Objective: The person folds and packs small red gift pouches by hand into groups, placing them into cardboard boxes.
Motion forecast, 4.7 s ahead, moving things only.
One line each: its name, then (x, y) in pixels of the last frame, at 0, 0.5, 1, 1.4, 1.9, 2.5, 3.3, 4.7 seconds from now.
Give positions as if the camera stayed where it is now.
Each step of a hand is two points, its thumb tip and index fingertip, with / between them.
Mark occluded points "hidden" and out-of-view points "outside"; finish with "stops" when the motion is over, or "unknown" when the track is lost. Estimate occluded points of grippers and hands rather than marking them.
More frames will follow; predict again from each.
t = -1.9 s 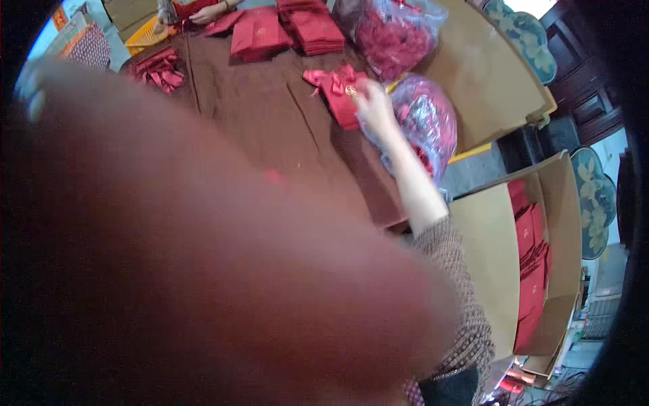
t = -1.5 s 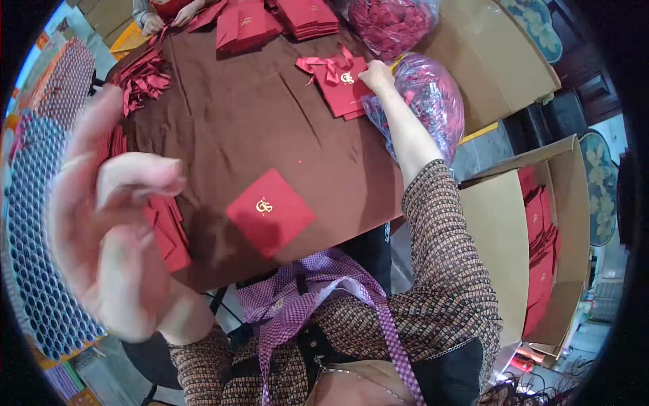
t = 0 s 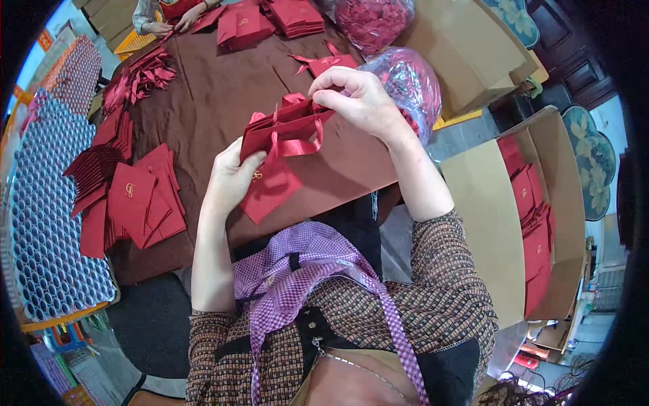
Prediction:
red gift bag with ribbon handles: (285, 130) (293, 136) (282, 120) (272, 108) (235, 93) (267, 92) (274, 127) (286, 164)
left hand: (260, 154)/(263, 136) (270, 153)/(277, 138) (263, 140)/(267, 121) (253, 128)/(246, 96) (208, 116)/(187, 88) (232, 132)/(228, 106) (239, 150)/(244, 128) (251, 174)/(256, 156)
right hand: (317, 98)/(312, 97) (317, 105)/(311, 101) (313, 134)/(306, 105) (309, 134)/(303, 123) (344, 160)/(337, 142) (270, 149)/(269, 124) (280, 89)/(275, 84) (282, 108)/(274, 108)

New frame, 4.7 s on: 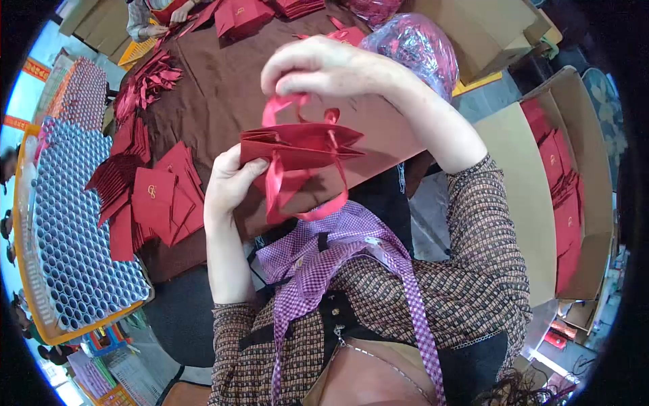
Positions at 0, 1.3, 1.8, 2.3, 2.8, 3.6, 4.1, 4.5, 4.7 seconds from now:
red gift bag with ribbon handles: (299, 145) (246, 134) (225, 129) stops
red gift bag with ribbon handles: (347, 37) (347, 37) (334, 51) (302, 47) (262, 62) (293, 96) (310, 121) (314, 107) (309, 94)
red gift bag with ribbon handles: hidden hidden (341, 67) (316, 74) (268, 92) stops
left hand: (264, 160)/(268, 141) (205, 118)/(210, 116) (255, 82)/(253, 81) (307, 60)/(303, 55) (256, 84)/(257, 77) (287, 116)/(271, 101) (308, 107)/(300, 99) (307, 102)/(300, 100) (305, 101)/(297, 99)
right hand: (282, 90)/(274, 91) (312, 61)/(310, 58) (335, 36)/(336, 34) (322, 42)/(319, 37) (338, 91)/(336, 86) (317, 87)/(319, 89) (322, 106)/(323, 107) (334, 120)/(348, 124) (349, 119)/(352, 127)

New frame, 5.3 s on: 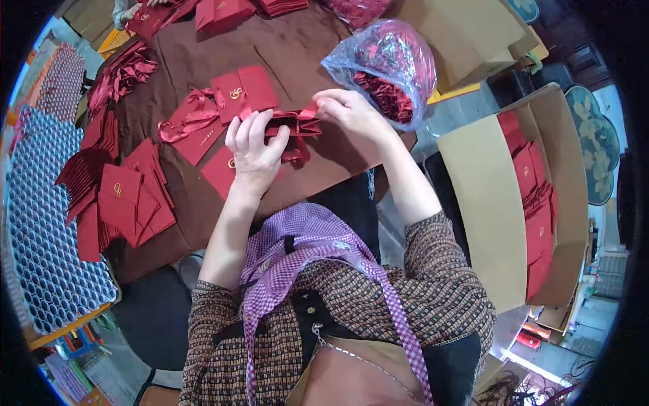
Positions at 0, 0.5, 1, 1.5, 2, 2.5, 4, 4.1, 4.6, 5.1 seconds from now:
red gift bag with ribbon handles: (289, 127) (267, 138) (263, 142) (264, 148) (261, 136) (262, 130) (265, 133) (267, 127) (266, 126) (295, 118)
left hand: (279, 138)/(285, 130) (259, 149)/(268, 142) (258, 151)/(266, 143) (256, 148)/(263, 141) (253, 131)/(251, 126) (245, 127)/(239, 136) (249, 132)/(255, 122) (261, 141)/(259, 124) (279, 156)/(262, 124) (298, 151)/(289, 138)
right hand: (323, 101)/(317, 95) (290, 119)/(278, 100) (289, 129)/(283, 129) (267, 125)/(269, 123) (270, 126)/(271, 129) (287, 127)/(292, 130) (274, 144)/(273, 134) (275, 144)/(275, 140) (300, 121)/(298, 120) (303, 102)/(299, 85)

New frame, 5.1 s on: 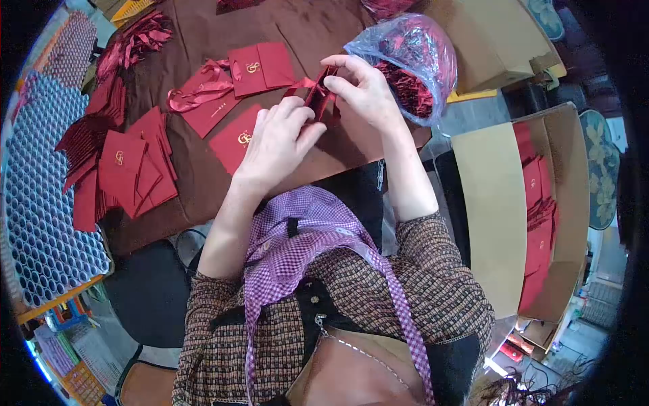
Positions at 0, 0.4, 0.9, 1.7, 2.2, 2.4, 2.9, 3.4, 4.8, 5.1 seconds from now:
red gift bag with ribbon handles: (319, 96) (317, 106) (315, 102) (316, 109) (277, 81) (262, 57) outside outside outside outside
left hand: (318, 130)/(309, 116) (317, 98)/(304, 88) (309, 93)/(305, 79) (285, 113)/(286, 107) (201, 9)/(238, 9) outside (245, 15)/outside outside (234, 3)/outside (233, 9)/outside
right hand: (328, 81)/(324, 64) (326, 83)/(321, 65) (323, 100)/(323, 94) (322, 83)/(321, 84) outside (268, 4)/outside unknown

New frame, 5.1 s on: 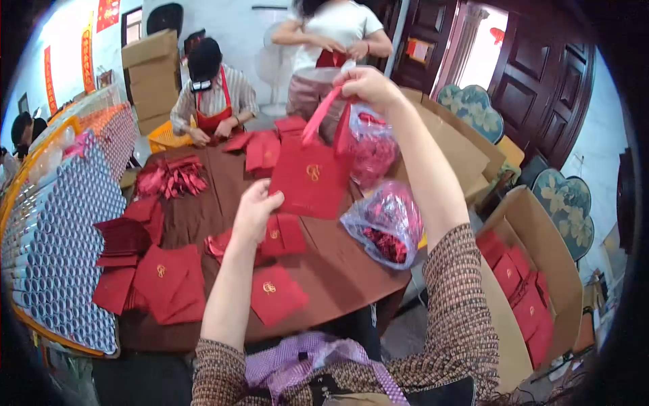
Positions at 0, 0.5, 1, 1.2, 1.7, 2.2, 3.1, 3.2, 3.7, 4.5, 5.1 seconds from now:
red gift bag with ribbon handles: (309, 179) (286, 196) (280, 202) (284, 209) (306, 221) (317, 259) (323, 245) (322, 241) (324, 243) (320, 241) (298, 229)
left hand: (282, 196)/(281, 180) (263, 211)/(261, 201) (260, 220)/(259, 212) (268, 226)/(266, 220) (259, 225)/(259, 218) (155, 191)/(201, 102) (201, 160)/(237, 100) unknown
right hand: (341, 92)/(335, 85) (337, 149)/(330, 143) (344, 168)/(339, 163) (321, 215)/(318, 212) (331, 223)/(327, 223) (337, 243)/(334, 241) (343, 250)/(348, 239) (343, 252)/(348, 241) (343, 254)/(347, 243) (342, 253)/(345, 239) (328, 241)/(323, 227)

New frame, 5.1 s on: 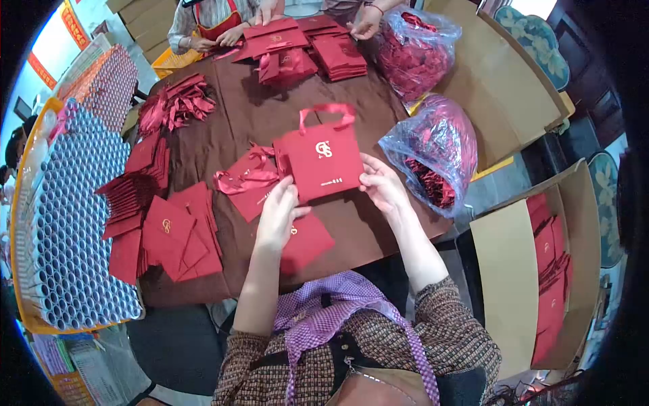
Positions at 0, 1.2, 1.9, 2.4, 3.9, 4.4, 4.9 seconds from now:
red gift bag with ribbon handles: (323, 160) (316, 189) (323, 204) (327, 217) (322, 233) (320, 226) (313, 231)
left hand: (289, 184)/(289, 176) (288, 210)/(287, 191) (290, 214)/(293, 194) (292, 232)/(294, 208) (281, 239)/(290, 211) (287, 240)/(288, 213) (281, 242)/(281, 219)
right hand: (363, 178)/(357, 156) (345, 173)/(336, 170) (334, 185)/(337, 185) (393, 83)/(393, 79) (368, 208)/(369, 205) (341, 206)/(346, 194) (338, 209)/(337, 206)

